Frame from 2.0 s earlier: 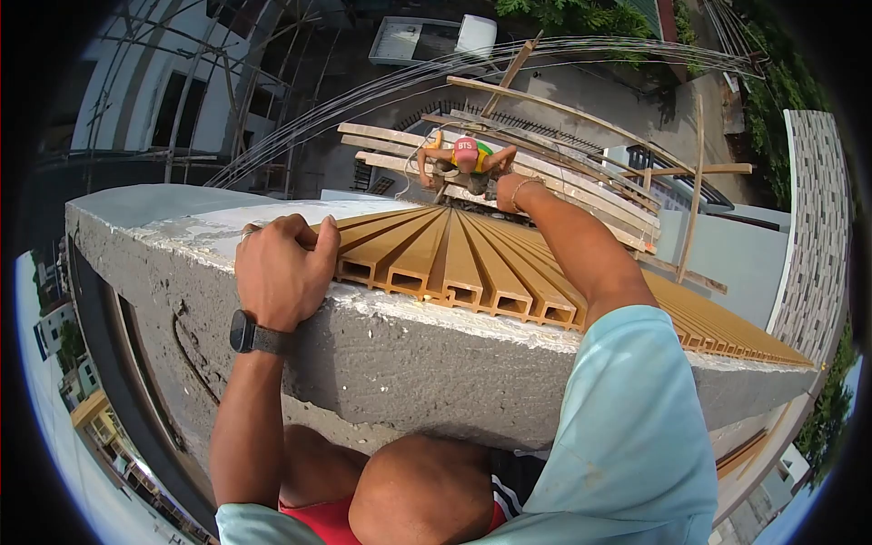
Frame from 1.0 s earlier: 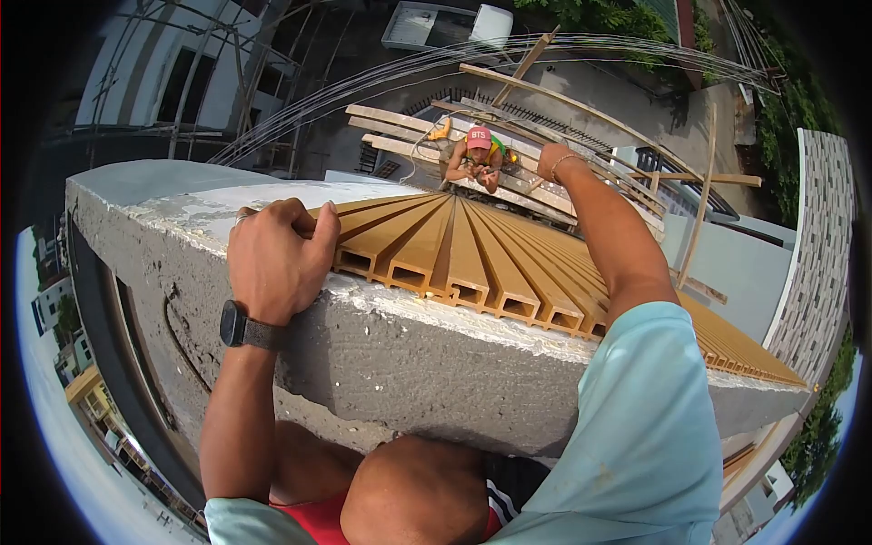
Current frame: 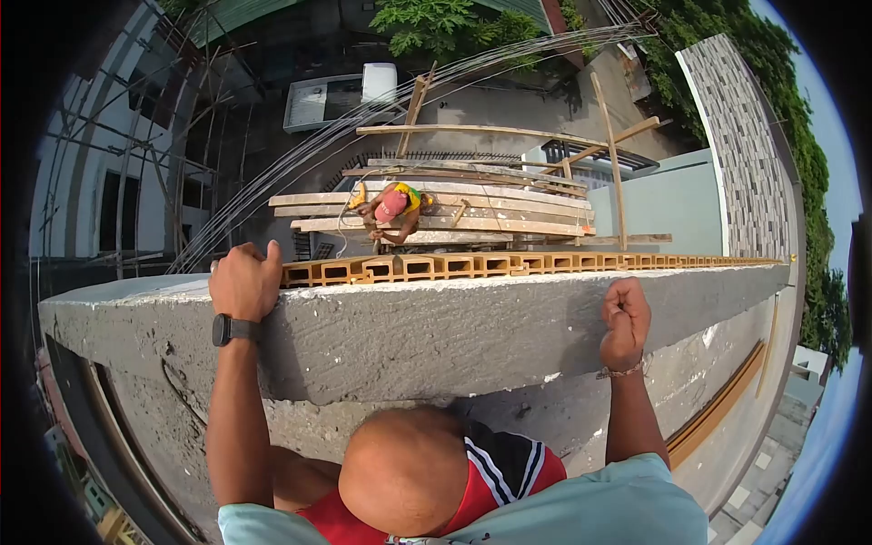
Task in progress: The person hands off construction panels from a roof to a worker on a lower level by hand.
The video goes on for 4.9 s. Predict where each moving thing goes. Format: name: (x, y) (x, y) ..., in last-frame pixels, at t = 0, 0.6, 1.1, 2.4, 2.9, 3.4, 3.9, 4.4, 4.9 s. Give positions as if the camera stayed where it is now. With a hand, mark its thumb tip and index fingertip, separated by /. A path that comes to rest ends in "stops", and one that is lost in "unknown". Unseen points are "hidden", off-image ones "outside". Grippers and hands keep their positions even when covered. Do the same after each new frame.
small bunch of metal fasteners: hidden hidden hidden (655, 459) hidden hidden hidden (544, 392) (482, 405)
left hand: (273, 243)/(256, 261) (264, 234)/(246, 242) (262, 235)/(244, 240) (271, 227)/(248, 231) (255, 228)/(235, 241) (215, 241)/(207, 253) (225, 240)/(213, 256) (249, 228)/(233, 232) (266, 247)/(256, 251)
right hand: (613, 302)/(605, 296) (580, 400)/(574, 402) (544, 355)/(546, 350) (660, 462)/(659, 444) (663, 368)/(661, 363) (666, 317)/(667, 315) (665, 330)/(663, 330) (549, 382)/(532, 388) (476, 403)/(460, 399)

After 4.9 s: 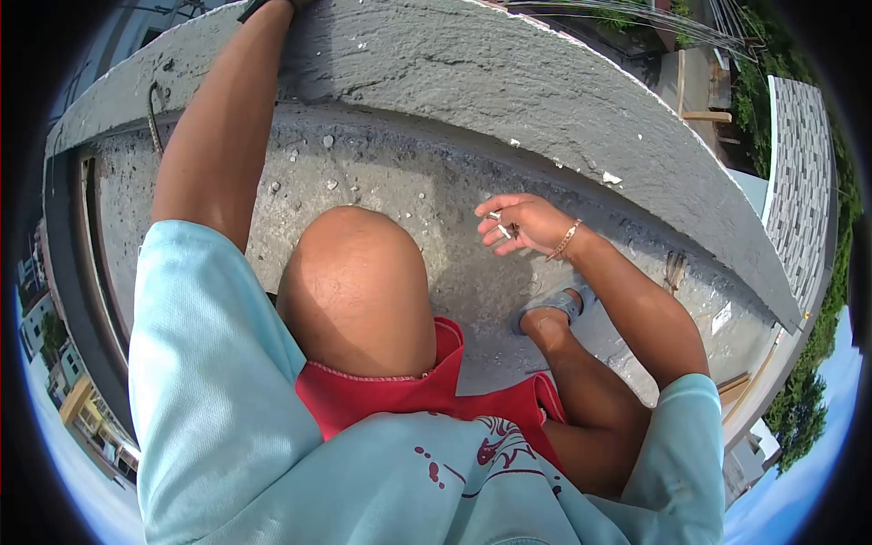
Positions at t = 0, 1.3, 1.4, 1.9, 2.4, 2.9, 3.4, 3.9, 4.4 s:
right hand: (498, 217)/(478, 212) (634, 58)/(639, 53) (624, 59)/(632, 54) (606, 61)/(614, 69) (604, 57)/(608, 53) (607, 62)/(619, 64) (596, 53)/(606, 51) (172, 36)/outside unknown

